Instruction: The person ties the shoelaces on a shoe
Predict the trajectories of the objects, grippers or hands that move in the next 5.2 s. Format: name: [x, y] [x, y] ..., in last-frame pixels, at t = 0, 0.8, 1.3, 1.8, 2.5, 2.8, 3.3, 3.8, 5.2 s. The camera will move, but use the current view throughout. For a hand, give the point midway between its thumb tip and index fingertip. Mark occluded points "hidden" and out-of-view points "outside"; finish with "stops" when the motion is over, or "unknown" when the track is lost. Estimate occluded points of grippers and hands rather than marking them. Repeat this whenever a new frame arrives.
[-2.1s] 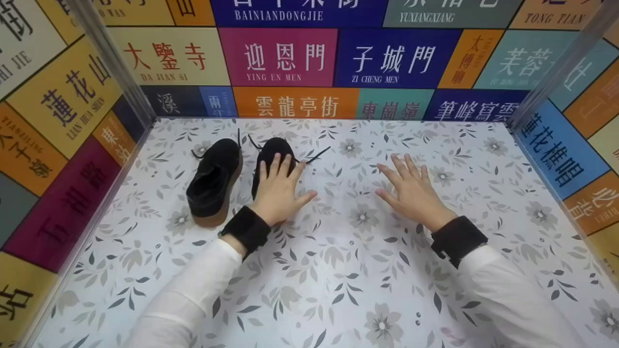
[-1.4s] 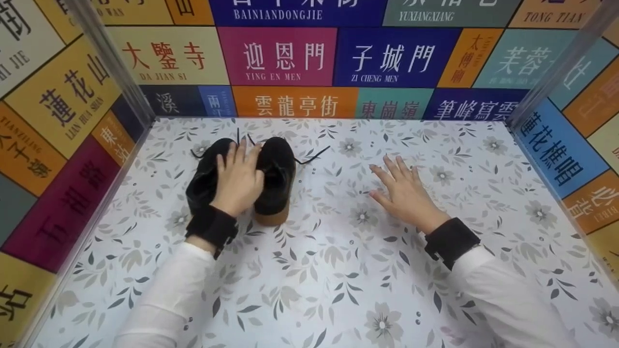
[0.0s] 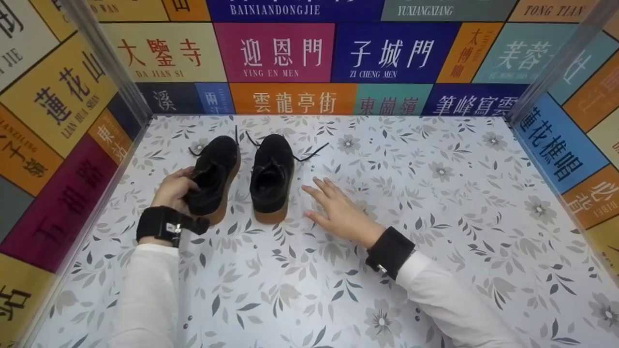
black shoe with tan sole: [214, 179] [213, 179] [218, 176] [230, 165] [254, 161] [277, 155] [322, 162] [351, 172] [344, 234]
black shoelace: [215, 156] [213, 156] [219, 154] [232, 141] [258, 134] [281, 129] [326, 133] [351, 145] [343, 213]
left hand: [204, 174] [200, 176] [203, 173] [213, 162] [236, 155] [259, 151] [312, 149] [340, 160] [338, 232]
right hand: [310, 195] [282, 203] [285, 199] [279, 192] [282, 165] [298, 159] [346, 159] [372, 172] [366, 241]

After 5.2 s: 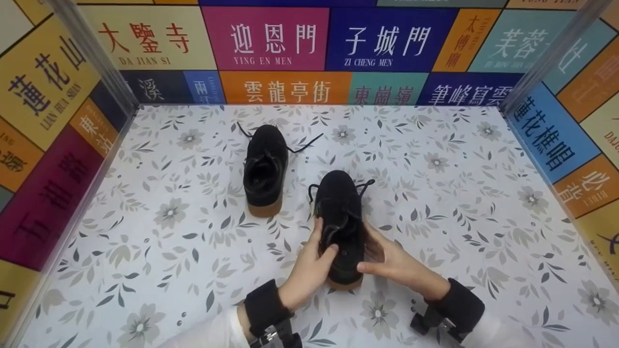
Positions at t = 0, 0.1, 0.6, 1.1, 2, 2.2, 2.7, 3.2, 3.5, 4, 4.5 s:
left hand: [334, 225] [334, 226] [334, 226] [336, 226] [345, 214] [347, 206] [355, 198] [354, 205] [351, 217] [343, 215] [339, 211]
right hand: [363, 234] [362, 236] [362, 237] [368, 239] [373, 201] [373, 193] [375, 183] [374, 181] [377, 173] [378, 168] [381, 165]

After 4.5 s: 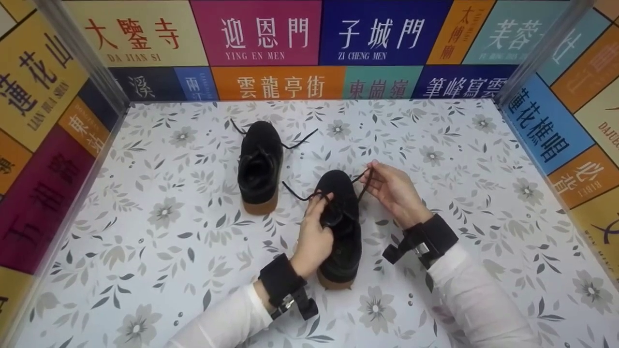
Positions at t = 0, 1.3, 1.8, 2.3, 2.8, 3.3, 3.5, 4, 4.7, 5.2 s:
black shoelace: [342, 205] [343, 206] [342, 202] [341, 198] [342, 193] [344, 178] [344, 174] stops
left hand: [335, 207] [334, 197] [335, 176] [338, 168] [341, 161] [344, 144] [347, 140] [357, 133] [360, 132] [359, 138]
right hand: [376, 160] [368, 179] [363, 170] [365, 167] [359, 164] [353, 154] [351, 153] [342, 164] [340, 171] [337, 170]

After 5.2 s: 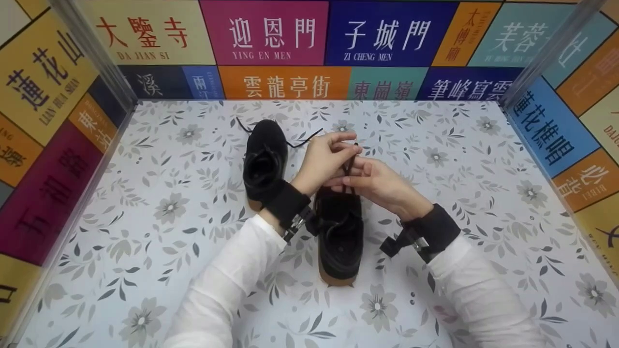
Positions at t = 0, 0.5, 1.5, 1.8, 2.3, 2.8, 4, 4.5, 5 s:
black shoelace: [349, 170] [352, 170] [354, 170] [354, 168] [344, 176] [339, 184] [339, 192] stops
left hand: [364, 137] [345, 149] [326, 167] [312, 162] [298, 178] [294, 201] [310, 211] [309, 205] [322, 196]

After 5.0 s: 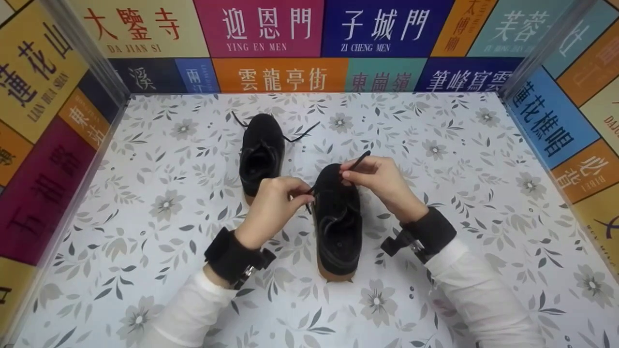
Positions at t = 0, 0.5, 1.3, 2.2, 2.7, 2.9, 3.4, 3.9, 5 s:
black shoelace: [338, 190] [347, 191] [355, 195] [352, 196] [345, 196] [345, 196] [345, 197] [338, 195] [337, 199]
left hand: [320, 192] [346, 191] [352, 195] [352, 197] [338, 189] [342, 198] [343, 198] [325, 185] [285, 204]
right hand: [347, 168] [348, 167] [347, 167] [349, 169] [349, 169] [349, 169] [351, 168] [353, 167] [363, 171]

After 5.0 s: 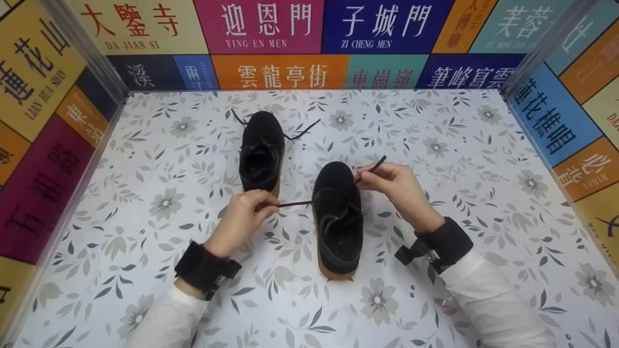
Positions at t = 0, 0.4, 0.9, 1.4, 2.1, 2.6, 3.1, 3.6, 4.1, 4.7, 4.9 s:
left hand: [286, 203] [276, 206] [262, 209] [251, 212] [239, 216] [235, 214] [244, 217] [254, 226] [254, 226] [284, 214] [301, 211]
right hand: [364, 170] [372, 174] [379, 177] [383, 185] [389, 191] [395, 195] [389, 195] [386, 189] [386, 192] [382, 188] [379, 189]

